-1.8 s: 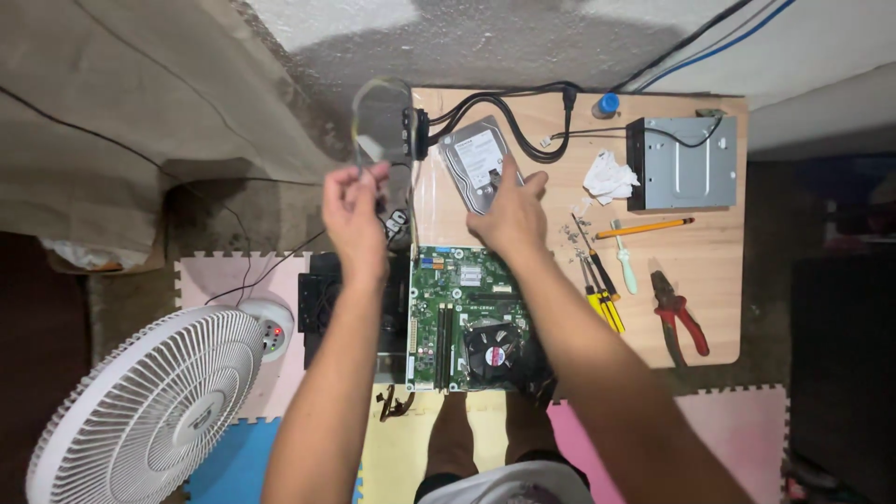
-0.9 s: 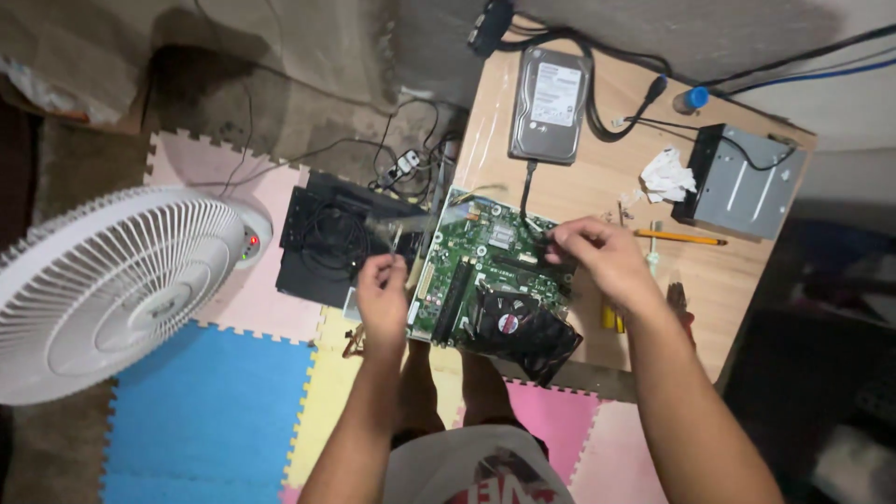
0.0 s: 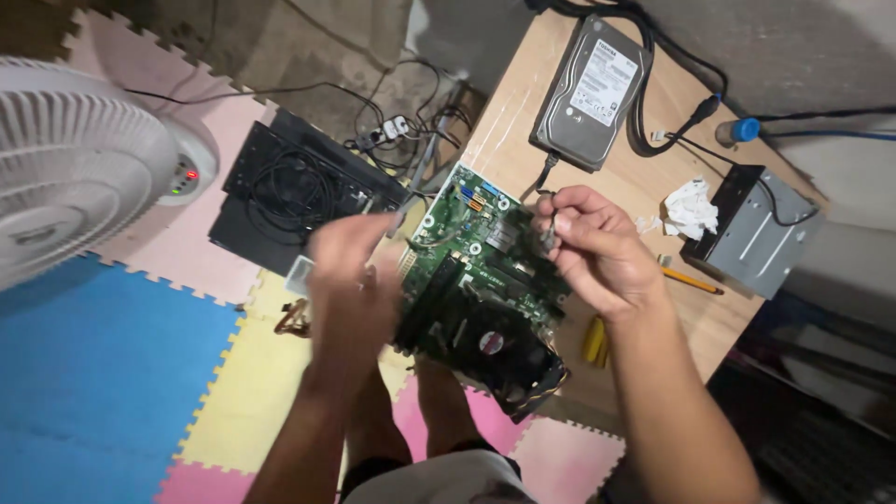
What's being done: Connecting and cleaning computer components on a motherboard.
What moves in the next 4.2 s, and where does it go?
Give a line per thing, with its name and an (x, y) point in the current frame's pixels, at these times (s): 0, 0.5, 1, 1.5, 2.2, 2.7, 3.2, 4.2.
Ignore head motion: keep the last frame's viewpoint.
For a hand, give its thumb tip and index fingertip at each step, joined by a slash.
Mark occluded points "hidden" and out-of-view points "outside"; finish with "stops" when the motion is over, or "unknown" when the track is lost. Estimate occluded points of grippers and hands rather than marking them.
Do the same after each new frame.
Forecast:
black SATA data cable: (540, 189) (517, 181) (541, 216) (558, 216) (580, 173) (587, 175) (600, 181) (596, 180)
pale green toothbrush: (659, 274) (659, 274) (659, 274) (659, 274) (659, 274) (669, 283) (662, 267) (648, 234)
multicolored drive power cable: (409, 210) (428, 202) stops
left hand: (385, 250)/(390, 221) (526, 235)/(549, 224) (541, 211)/(560, 198) (585, 207)/(601, 186) (610, 216)/(616, 206) (604, 222)/(613, 206) (608, 225)/(619, 210) (610, 221)/(611, 207)
right hand: (564, 225)/(558, 204) (569, 225)/(549, 199) (580, 221)/(568, 200) (594, 210)/(569, 192) (614, 322)/(622, 316) (664, 306)/(667, 300) (683, 282)/(655, 279) (664, 253)/(660, 246)

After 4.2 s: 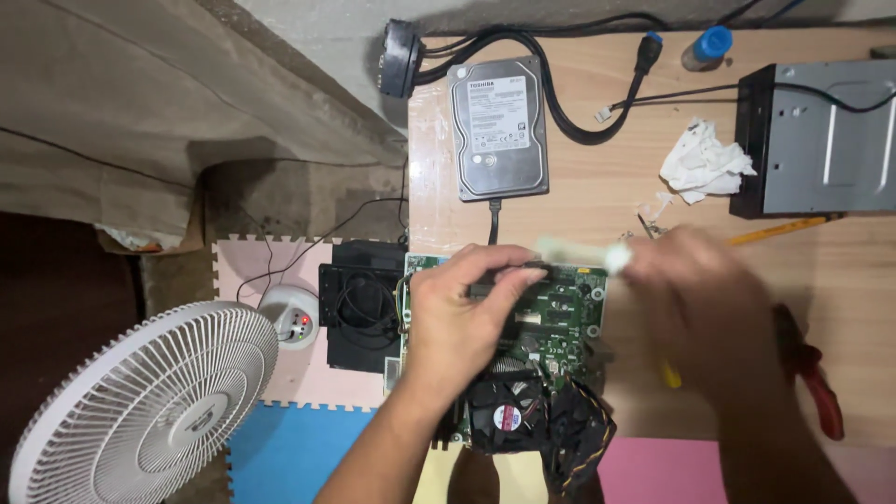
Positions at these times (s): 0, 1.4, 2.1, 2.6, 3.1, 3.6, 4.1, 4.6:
black SATA data cable: (494, 235) (485, 226) (486, 252) (481, 261) (479, 269) (485, 264) (500, 226) (498, 223)
pale green toothbrush: (602, 256) hidden (589, 289) (536, 323) (568, 327) (550, 312) (555, 261) (663, 263)
left hand: (530, 270)/(527, 253) (499, 276)/(500, 259) (501, 309)/(497, 293) (489, 323)/(471, 300) (484, 330)/(469, 309) (487, 317)/(461, 285) (512, 260)/(505, 237) (510, 261)/(502, 242)
right hand: (636, 267)/(637, 257) (654, 310)/(654, 296) (609, 304)/(612, 298) (563, 328)/(565, 322) (593, 336)/(589, 323) (570, 332)/(571, 321) (575, 273)/(577, 260) (683, 281)/(684, 272)

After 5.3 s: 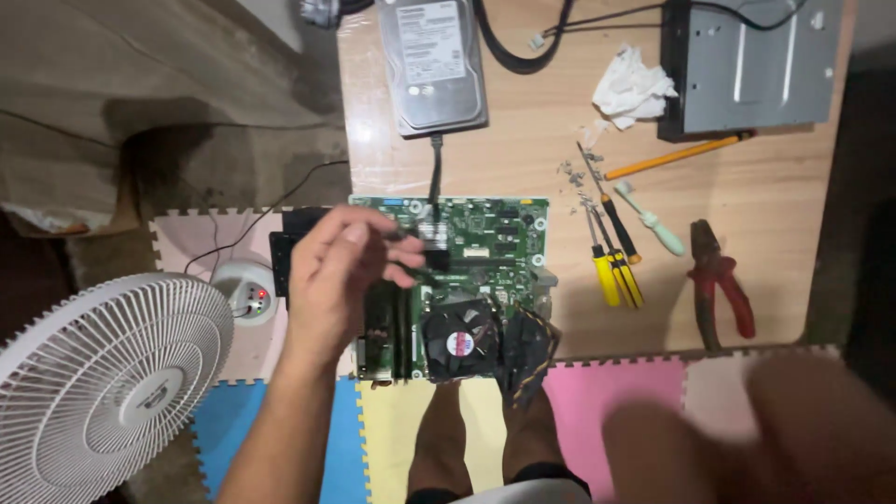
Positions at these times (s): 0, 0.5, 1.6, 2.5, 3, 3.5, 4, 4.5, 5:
silver Toshiba hard drive: (434, 59) (434, 59) (434, 59) (433, 104) (434, 121) (432, 122) (409, 136) (399, 135) (411, 93)
black SATA data cable: (434, 203) (441, 192) (425, 197) (414, 169) (390, 170) (379, 167) (380, 197) (391, 200) (379, 190)
left hand: (373, 229)/(390, 227) (418, 236)/(409, 190) (392, 236)/(405, 238) (407, 212)/(404, 211) (378, 174)/(381, 186) (371, 168)/(374, 181) (383, 241)/(389, 235) (392, 257)/(388, 253) (367, 228)/(348, 231)
right hand: (716, 258)/(664, 238) (460, 209)/(440, 184) (469, 156)/(470, 128) (478, 144)/(464, 118) (489, 142)/(469, 119) (490, 142)/(470, 116) (478, 160)/(454, 136) (471, 162)/(445, 125) (466, 156)/(448, 125)

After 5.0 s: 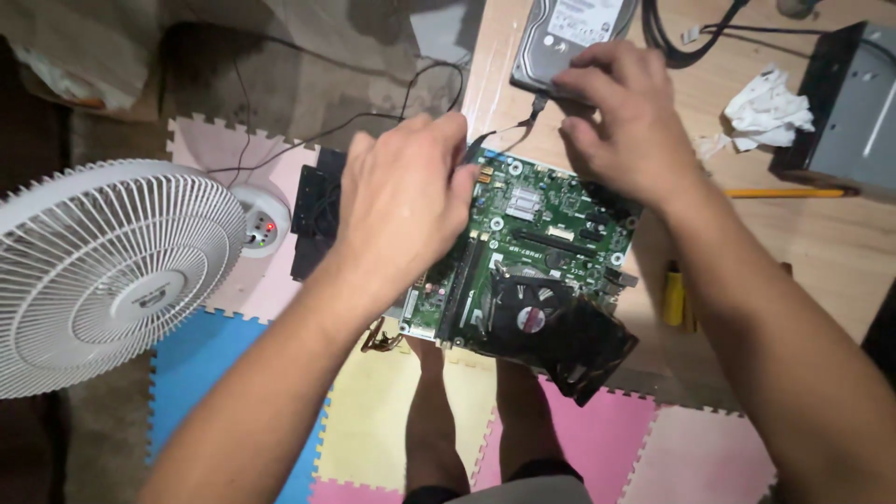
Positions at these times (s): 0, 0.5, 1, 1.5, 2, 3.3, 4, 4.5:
silver Toshiba hard drive: (574, 35) (565, 51) (565, 51) (565, 51) (551, 58) (580, 25) outside (571, 30)
black SATA data cable: (501, 134) (518, 124) (534, 136) (515, 91) (533, 145) (545, 118) (497, 122) (474, 165)
left hand: (474, 173)/(453, 170) (511, 160)/(497, 148) (536, 192)/(524, 193) (490, 99)/(503, 105) (532, 207)/(523, 209) (524, 166)/(533, 167) (468, 158)/(470, 162) (447, 202)/(454, 204)
right hand: (570, 127)/(566, 88) (543, 135)/(537, 100) (530, 118)/(537, 105) (548, 126)/(550, 101) (580, 14)/(599, 18) (619, 22)/(598, 17) (574, 10)/outside (506, 70)/outside

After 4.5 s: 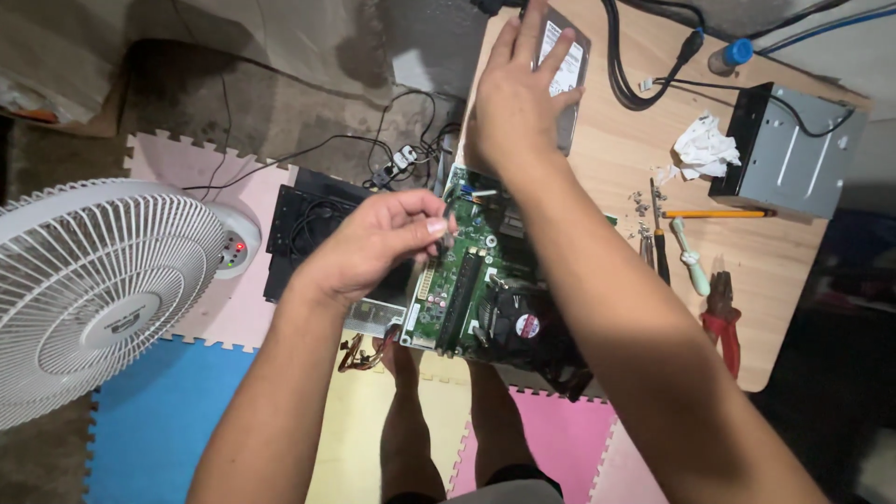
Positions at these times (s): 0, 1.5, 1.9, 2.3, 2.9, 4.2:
silver Toshiba hard drive: (553, 77) (495, 176) stops
black SATA data cable: (469, 195) (488, 174) (489, 181) (506, 179) (519, 188) (571, 165)
left hand: (444, 228)/(450, 230) (456, 173)/(468, 165) (453, 177)/(468, 179) (462, 213)/(477, 199) (495, 189)/(495, 186) (559, 152)/(569, 159)
right hand: (493, 108)/(521, 20) (519, 175)/(516, 172) (519, 172)/(516, 171) (548, 157)/(537, 163) (527, 155)/(519, 161) (576, 152)/(570, 141)

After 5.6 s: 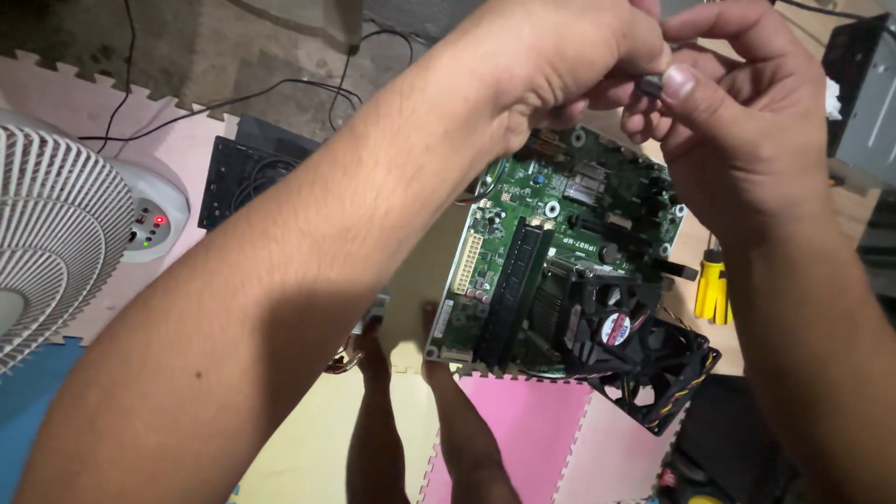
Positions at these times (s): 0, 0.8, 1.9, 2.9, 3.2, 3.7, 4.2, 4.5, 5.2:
black SATA data cable: (652, 81) (595, 81) (604, 64) (588, 51) stops
left hand: (659, 65)/(653, 69) (590, 73)/(574, 52) (492, 88)/(499, 51) (511, 164)/(477, 78) (520, 139)/(504, 65) (638, 9)/outside outside (553, 153)/(484, 77) outside/(509, 7)
right hand: (672, 85)/(683, 53) (596, 115)/(604, 54) (557, 130)/(551, 110) (666, 109)/(652, 77) (697, 129)/(691, 109) (665, 32)/outside (644, 51)/outside (620, 66)/outside (628, 41)/outside

